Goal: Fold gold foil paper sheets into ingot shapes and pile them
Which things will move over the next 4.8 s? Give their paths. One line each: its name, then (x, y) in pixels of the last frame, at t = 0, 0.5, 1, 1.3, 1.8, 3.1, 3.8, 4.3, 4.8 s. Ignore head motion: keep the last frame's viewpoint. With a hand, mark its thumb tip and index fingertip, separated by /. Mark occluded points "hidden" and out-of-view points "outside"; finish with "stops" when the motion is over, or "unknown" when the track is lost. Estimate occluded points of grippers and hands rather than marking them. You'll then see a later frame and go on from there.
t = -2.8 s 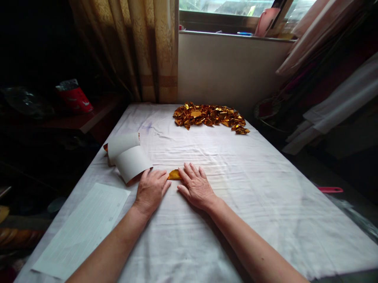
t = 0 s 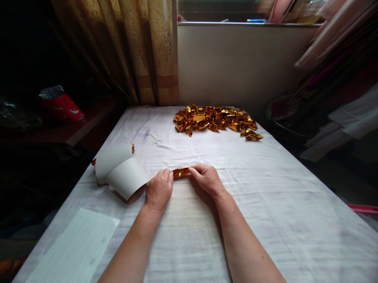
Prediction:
folded gold foil ingot: (181, 172) (180, 173) (180, 174) (179, 174) (177, 176) (190, 162) (255, 143) (257, 143) (259, 142)
right hand: (190, 169)/(186, 171) (189, 170)/(185, 173) (189, 172)/(184, 176) (188, 174)/(185, 180) (187, 176)/(189, 186) (201, 163)/(198, 161) (266, 147)/(265, 145) unknown

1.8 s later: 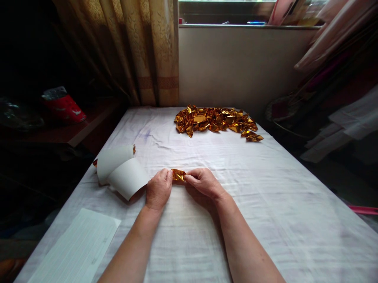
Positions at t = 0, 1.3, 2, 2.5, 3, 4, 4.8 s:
folded gold foil ingot: (178, 176) (191, 162) (255, 144) (257, 144) (259, 143) (263, 147) (263, 147)
left hand: (169, 172)/(169, 178) (173, 173)/(172, 179) (171, 174)/(171, 179) (171, 174)/(170, 179) (171, 174)/(170, 179) (151, 188)/(147, 163) (142, 180)/(144, 173)
right hand: (187, 177)/(190, 187) (202, 163)/(198, 162) (266, 148)/(266, 146) unknown

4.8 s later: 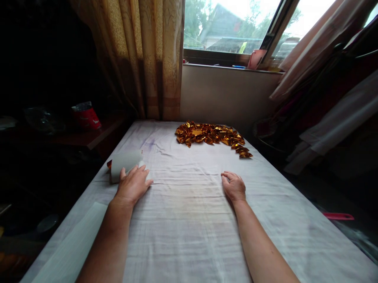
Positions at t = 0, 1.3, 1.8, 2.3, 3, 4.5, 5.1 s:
white-backed gold foil sheet: (135, 178) (166, 186) (170, 192) (175, 207) (177, 193) (178, 190) (178, 190)
left hand: (149, 180)/(150, 174) (164, 177)/(162, 167) (167, 179)/(165, 170) (177, 193)/(181, 191) (173, 184)/(171, 184) (175, 185)/(174, 187) (174, 188)/(178, 187)
right hand: (224, 177)/(220, 175) (206, 180)/(202, 172) (182, 198)/(174, 196) (188, 217)/(181, 215) (187, 189)/(187, 192) (188, 187)/(185, 176) (185, 183)/(184, 186)

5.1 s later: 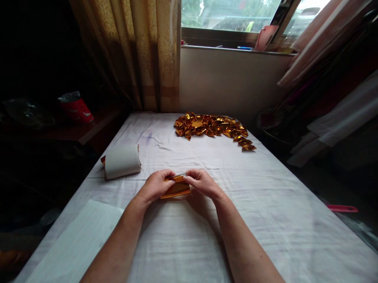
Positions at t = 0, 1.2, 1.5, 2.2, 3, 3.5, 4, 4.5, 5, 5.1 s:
left hand: (172, 184)/(176, 182) (172, 172)/(170, 169) (171, 174)/(171, 169) (168, 179)/(171, 173) (177, 185)/(180, 188) (179, 190)/(182, 184) (179, 191)/(182, 185) (177, 193)/(180, 185) (170, 195)/(175, 186) (167, 195)/(173, 186)
right hand: (183, 179)/(183, 182) (188, 170)/(192, 174) (188, 169)/(193, 175) (187, 175)/(188, 180) (187, 175)/(188, 179) (190, 173)/(190, 175) (183, 189)/(183, 191) (182, 191)/(184, 191) (187, 193)/(187, 192) (190, 192)/(188, 192)

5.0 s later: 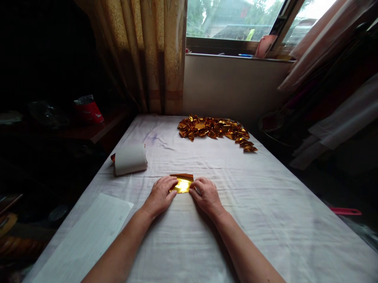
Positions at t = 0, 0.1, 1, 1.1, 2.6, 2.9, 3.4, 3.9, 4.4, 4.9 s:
left hand: (174, 191)/(179, 183) (172, 191)/(177, 183) (169, 190)/(172, 174) (168, 191)/(172, 174) (172, 189)/(173, 177) (175, 194)/(178, 186) (177, 192)/(178, 190) (176, 191)/(176, 190) (172, 187)/(171, 190) (170, 186)/(171, 187)
right hand: (191, 189)/(191, 189) (193, 189)/(191, 189) (174, 189)/(175, 176) (178, 188)/(178, 176) (190, 188)/(190, 176) (190, 188)/(190, 176) (189, 191)/(187, 184) (190, 188)/(189, 189) (193, 186)/(191, 188) (192, 184)/(193, 188)

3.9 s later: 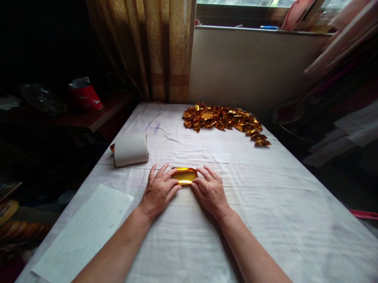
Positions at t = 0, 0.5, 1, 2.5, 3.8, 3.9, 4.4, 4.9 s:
left hand: (178, 185)/(179, 185) (173, 181)/(173, 184) (172, 180)/(173, 181) (172, 180)/(172, 179) (172, 198)/(178, 186) (172, 198)/(178, 185) (171, 198)/(176, 185) (184, 198)/(185, 185)
right hand: (193, 183)/(192, 184) (196, 181)/(195, 183) (195, 179)/(196, 183) (194, 181)/(193, 181) (197, 181)/(192, 176) (192, 186)/(186, 177) (179, 200)/(180, 182) (191, 198)/(192, 182)

